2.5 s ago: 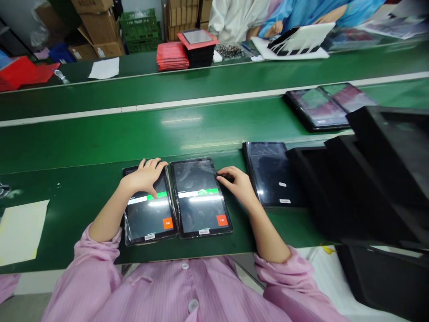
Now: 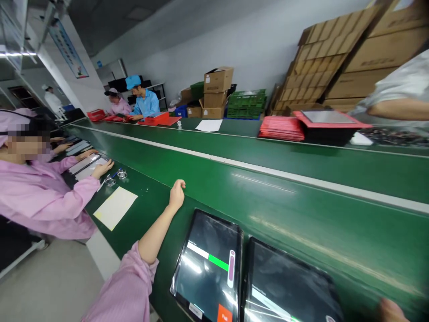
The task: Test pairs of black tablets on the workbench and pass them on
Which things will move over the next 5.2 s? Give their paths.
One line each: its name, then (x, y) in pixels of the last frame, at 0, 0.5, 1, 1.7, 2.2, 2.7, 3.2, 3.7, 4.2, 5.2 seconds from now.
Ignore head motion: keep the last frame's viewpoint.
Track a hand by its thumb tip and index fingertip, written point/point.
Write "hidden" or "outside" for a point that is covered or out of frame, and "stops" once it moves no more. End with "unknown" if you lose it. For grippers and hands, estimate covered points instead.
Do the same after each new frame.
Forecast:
black tablet in plastic film: (292, 291) (292, 291) (292, 291) (292, 291) (292, 291) (292, 291) (292, 291) (292, 291) (292, 291) outside
left hand: (180, 187)/(185, 186) (177, 182)/(177, 181) (174, 180)/(164, 172) (192, 190)/(182, 175) (174, 177)/(173, 181) (178, 176)/(175, 185) (175, 263)/(180, 233) (236, 254)/(241, 238) (240, 248)/(239, 235) (238, 244)/(238, 231)

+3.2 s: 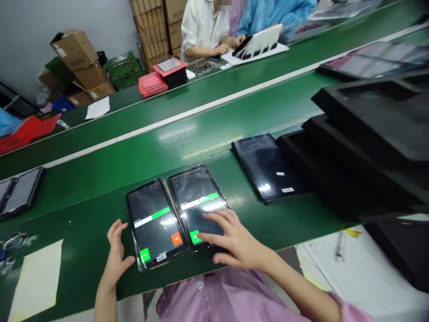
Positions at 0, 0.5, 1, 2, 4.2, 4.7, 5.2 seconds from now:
black tablet in plastic film: (155, 223) (155, 223) (155, 223) (158, 222) (153, 230) (142, 192) (133, 161)
black tablet in plastic film: (200, 204) (200, 204) (200, 204) (204, 215) (149, 218) (133, 184) (119, 152)
left hand: (136, 249)/(127, 224) (166, 197)/(165, 184) (168, 190)/(166, 183) (167, 189)/(165, 181) (148, 201)/(155, 183) (158, 179)/(165, 167) (161, 180)/(167, 171)
right hand: (211, 261)/(199, 238) (210, 170)/(206, 166) (210, 175)/(208, 170) (214, 179)/(211, 186) (231, 214)/(225, 206) unknown

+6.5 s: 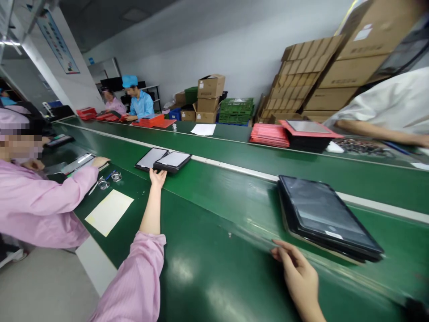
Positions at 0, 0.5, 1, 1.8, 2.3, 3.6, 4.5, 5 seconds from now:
black tablet in plastic film: (151, 158) (152, 161) (155, 160) (179, 189) (199, 224) (203, 269) stops
black tablet in plastic film: (173, 160) (177, 161) (179, 163) (209, 186) (231, 223) outside outside outside
left hand: (151, 168)/(158, 167) (147, 172)/(157, 172) (150, 170)/(157, 168) (194, 199)/(204, 202) (212, 254)/(219, 254) outside (185, 302)/(188, 256) (177, 291)/(174, 249)

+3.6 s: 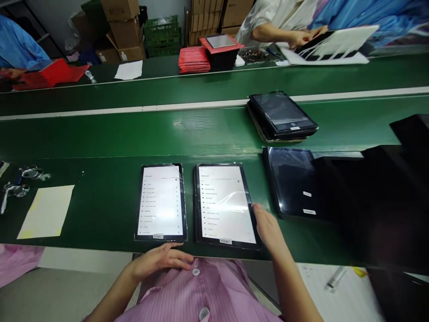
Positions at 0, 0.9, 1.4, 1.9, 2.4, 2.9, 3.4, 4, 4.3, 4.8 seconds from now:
left hand: (169, 245)/(190, 251) (149, 231)/(142, 201) (143, 229)/(131, 203) (138, 226)/(130, 201) (147, 217)/(143, 196) (141, 212)/(138, 193) (180, 191)/(175, 184) (182, 193)/(174, 187) (170, 180)/(167, 169) (181, 152)/(181, 161)
right hand: (256, 203)/(245, 206) (241, 222)/(229, 208) (214, 225)/(209, 209) (229, 215)/(226, 198) (214, 214)/(212, 198) (234, 208)/(239, 186) (223, 173)/(220, 164) (227, 177)/(222, 178) (240, 171)/(228, 172) (245, 168)/(231, 171)

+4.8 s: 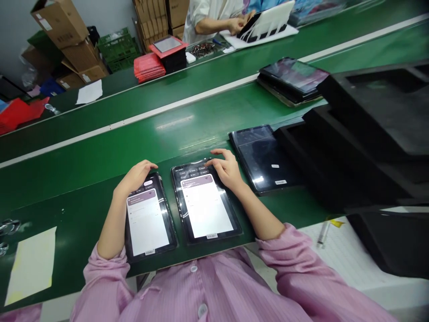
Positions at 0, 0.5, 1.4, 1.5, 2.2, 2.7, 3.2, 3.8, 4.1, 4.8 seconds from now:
left hand: (150, 163)/(157, 170) (158, 164)/(155, 176) (166, 179)/(171, 169) (162, 177)/(167, 168) (150, 185)/(153, 165) (140, 165)/(146, 157) (153, 203)/(154, 172) (155, 206)/(155, 170) (157, 199)/(162, 185) (157, 199)/(163, 189)
right hand: (213, 161)/(204, 165) (212, 160)/(203, 166) (224, 149)/(207, 156) (223, 149)/(207, 156) (209, 168)/(205, 150) (210, 161)/(211, 147) (212, 179)/(216, 160) (217, 178)/(217, 168) (216, 179)/(217, 174) (217, 179)/(219, 176)

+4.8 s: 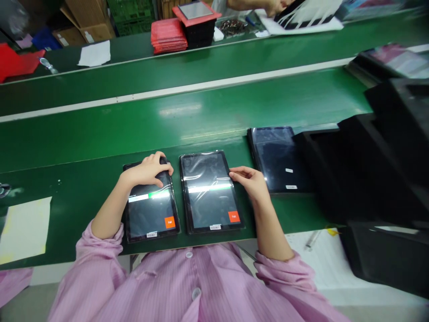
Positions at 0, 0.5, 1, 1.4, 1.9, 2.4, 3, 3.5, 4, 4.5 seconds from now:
left hand: (162, 184)/(169, 175) (161, 184)/(169, 170) (162, 184)/(169, 171) (158, 178)/(165, 152) (90, 156)/(98, 158) (93, 156)/(103, 165) (105, 157)/(111, 157) (119, 160)/(124, 160) (129, 184)/(130, 159) (127, 213)/(123, 178)
right hand: (228, 174)/(229, 171) (227, 173)/(228, 167) (227, 173)/(228, 166) (227, 173)/(229, 164) (230, 152)/(227, 153) (239, 147)/(235, 155) (238, 146)/(236, 157) (238, 146)/(235, 156) (237, 147)/(235, 156) (212, 208)/(205, 199)

